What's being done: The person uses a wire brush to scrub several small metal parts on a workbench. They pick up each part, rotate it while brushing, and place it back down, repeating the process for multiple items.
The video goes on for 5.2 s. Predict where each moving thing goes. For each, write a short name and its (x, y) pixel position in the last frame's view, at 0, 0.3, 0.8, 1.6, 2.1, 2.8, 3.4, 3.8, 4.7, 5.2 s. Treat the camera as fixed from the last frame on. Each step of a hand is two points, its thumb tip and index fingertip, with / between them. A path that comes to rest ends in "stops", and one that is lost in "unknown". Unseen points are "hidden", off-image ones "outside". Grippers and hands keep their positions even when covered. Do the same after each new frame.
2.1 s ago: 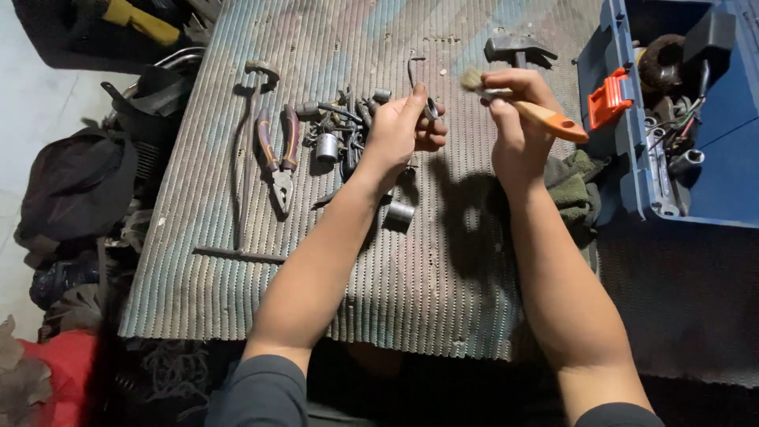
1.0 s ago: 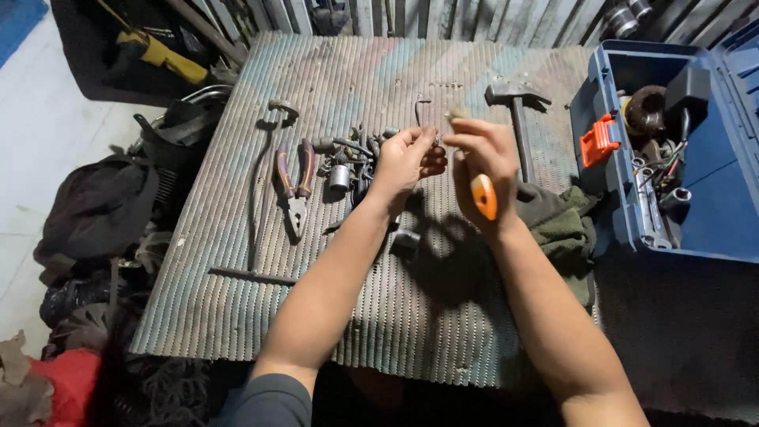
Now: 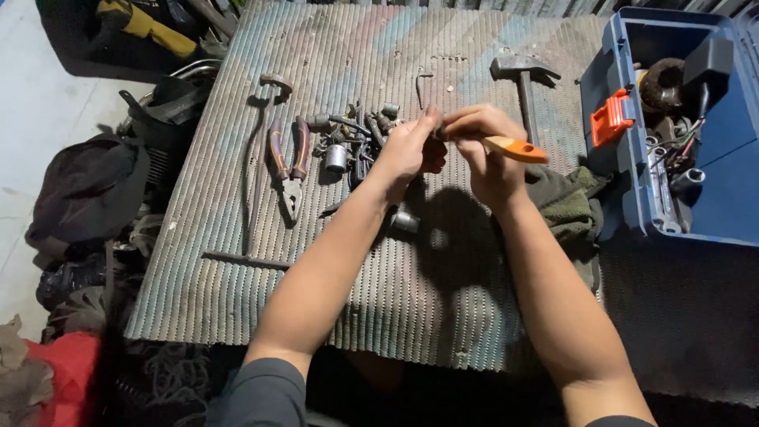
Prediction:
orange-handled brush: (489, 142) (512, 134) (504, 132) (502, 121) (531, 113) (493, 123) (503, 127) (501, 126) (516, 129) (521, 126)
small metal ring: (438, 130) (436, 130) (434, 130) (440, 121) (432, 116) (434, 118) hidden hidden (450, 118) (443, 118)
left hand: (434, 104)/(447, 134) (437, 105)/(445, 136) (428, 106)/(448, 142) (437, 116)/(444, 127) (429, 114)/(434, 101) (440, 121)/(432, 107) (443, 114)/(441, 118) (446, 120)/(446, 127) (449, 126)/(452, 112) (444, 131)/(446, 102)
right hand: (457, 139)/(447, 137) (481, 125)/(469, 124) (481, 115)/(469, 106) (481, 106)/(473, 104) (511, 93)/(502, 87) (477, 109)/(465, 107) (472, 123)/(459, 122) (474, 120)/(461, 119) (495, 119)/(482, 104) (495, 120)/(486, 108)

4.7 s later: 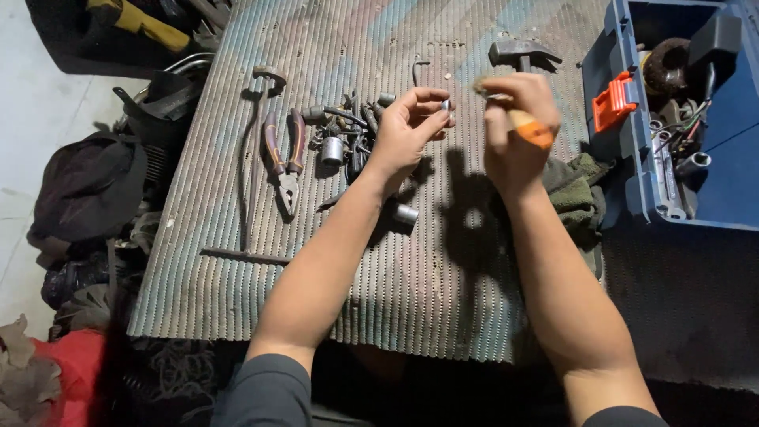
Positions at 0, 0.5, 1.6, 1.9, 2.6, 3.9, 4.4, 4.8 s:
orange-handled brush: (515, 115) (520, 112) (518, 115) (525, 111) (496, 127) (496, 131) (499, 123) (499, 121)
small metal ring: (447, 106) (440, 107) (441, 110) stops
left hand: (446, 115)/(449, 99) (442, 120)/(443, 89) (434, 102)/(448, 116) (438, 102)/(453, 127) (428, 97)/(447, 129) (432, 96)/(453, 126) (427, 96)/(443, 120) (436, 96)/(452, 123)
right hand: (493, 105)/(479, 90) (492, 106)/(483, 95) (492, 112)/(482, 96) (501, 105)/(488, 94) (473, 106)/(463, 100) (466, 123)/(453, 115) (464, 111)/(455, 105) (471, 107)/(459, 100)

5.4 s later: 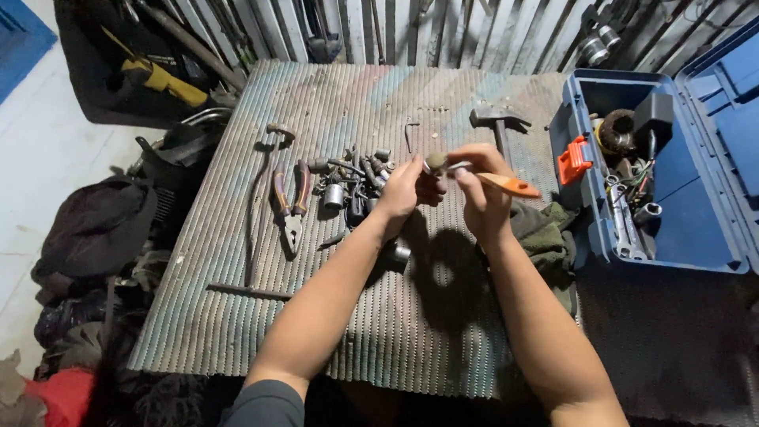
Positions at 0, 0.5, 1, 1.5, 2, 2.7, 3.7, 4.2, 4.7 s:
orange-handled brush: (483, 177) (511, 164) (496, 158) (464, 176) (485, 172) (507, 154) (492, 164) (477, 172) (504, 160)
small metal ring: (428, 167) (433, 165) (439, 162) (427, 176) (433, 177) (439, 179) (432, 180) (428, 171) (432, 171)
left hand: (420, 153)/(434, 171) (430, 153)/(438, 157) (439, 169)/(439, 150) (437, 176)/(432, 150) (431, 188)/(434, 146) (440, 187)/(439, 145) (432, 190)/(437, 144) (429, 180)/(428, 142) (433, 180)/(425, 147)
right hand: (457, 166)/(449, 156) (483, 153)/(475, 147) (470, 148)/(461, 149) (440, 164)/(433, 161) (461, 149)/(454, 146) (483, 143)/(476, 138) (458, 156)/(451, 151) (455, 151)/(449, 147) (482, 143)/(474, 141)

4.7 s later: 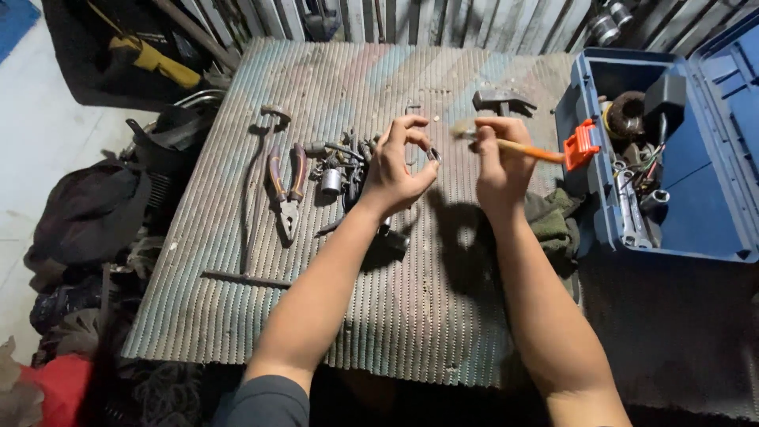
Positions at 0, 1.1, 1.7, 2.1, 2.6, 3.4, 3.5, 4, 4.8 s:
orange-handled brush: (508, 145) (497, 134) (459, 161) stops
small metal ring: (433, 155) (435, 155) (439, 144) (440, 143) (472, 124) (574, 185) (586, 192) (642, 226) (642, 226)
silver metal socket: (396, 242) (396, 242) (396, 242) (396, 242) (396, 242) (396, 242) (396, 242) (396, 242) (428, 194)
left hand: (435, 165)/(426, 131) (441, 164)/(430, 135) (438, 147)/(423, 118) (437, 144)/(427, 126) (462, 168)/(445, 128) (435, 178)/(423, 153) (400, 184)/(394, 162) (351, 173)/(343, 164) (419, 197)/(425, 185)
right hand: (486, 127)/(478, 124) (467, 138)/(468, 129) (456, 150)/(453, 132) (444, 147)/(447, 143) (473, 135)/(477, 134) (676, 213)/(675, 215) (650, 214)/(661, 202) (490, 215)/(492, 198) (433, 211)/(445, 205)

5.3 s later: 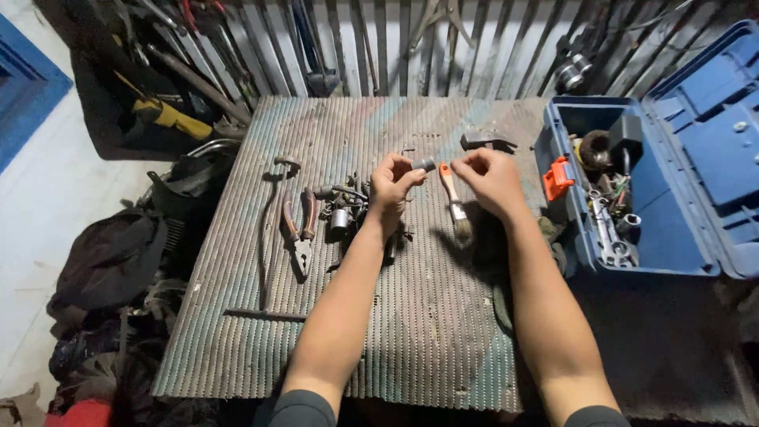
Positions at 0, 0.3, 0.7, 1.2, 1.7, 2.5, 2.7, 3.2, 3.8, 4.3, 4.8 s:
orange-handled brush: (455, 204) (453, 187) (463, 185) (476, 160) (503, 154) (501, 160) (478, 164) (483, 171) (454, 184) (461, 175) (441, 205)
left hand: (426, 170)/(416, 164) (429, 168)/(412, 162) (422, 166)/(406, 160) (419, 180)/(417, 175) (423, 178)/(415, 177) (412, 163)/(404, 154) (419, 158)/(415, 159) (403, 153)/(403, 165) (407, 162)/(408, 174) (407, 154)/(405, 166) (404, 171)/(412, 170)
right hand: (450, 163)/(459, 164) (443, 207)/(462, 205) (461, 201)/(469, 199) (455, 161)/(459, 155) (482, 149)/(484, 142) (477, 152)/(480, 142) (457, 161)/(455, 153) (460, 165)/(459, 159) (432, 173)/(424, 171) (449, 155)/(439, 152) (417, 182)/(412, 183)

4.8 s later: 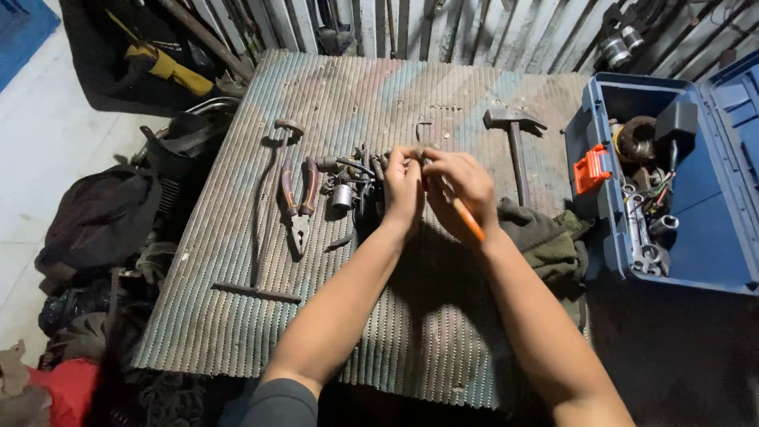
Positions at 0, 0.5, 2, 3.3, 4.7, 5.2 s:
orange-handled brush: (454, 202) (461, 190) (474, 187) (470, 172) (525, 156) (535, 155)
silver metal socket: (423, 160) (424, 148) (431, 155) (439, 157) (429, 140) (435, 153)
left hand: (413, 156)/(422, 156) (414, 143)/(417, 149) (422, 149)/(422, 156) (428, 149)/(433, 161) (413, 144)/(431, 141) (425, 148)/(440, 147)
right hand: (427, 171)/(422, 172) (445, 158)/(435, 166) (449, 161)/(445, 165) (447, 164)/(448, 143) (498, 142)/(497, 137) (505, 138)/(503, 129)

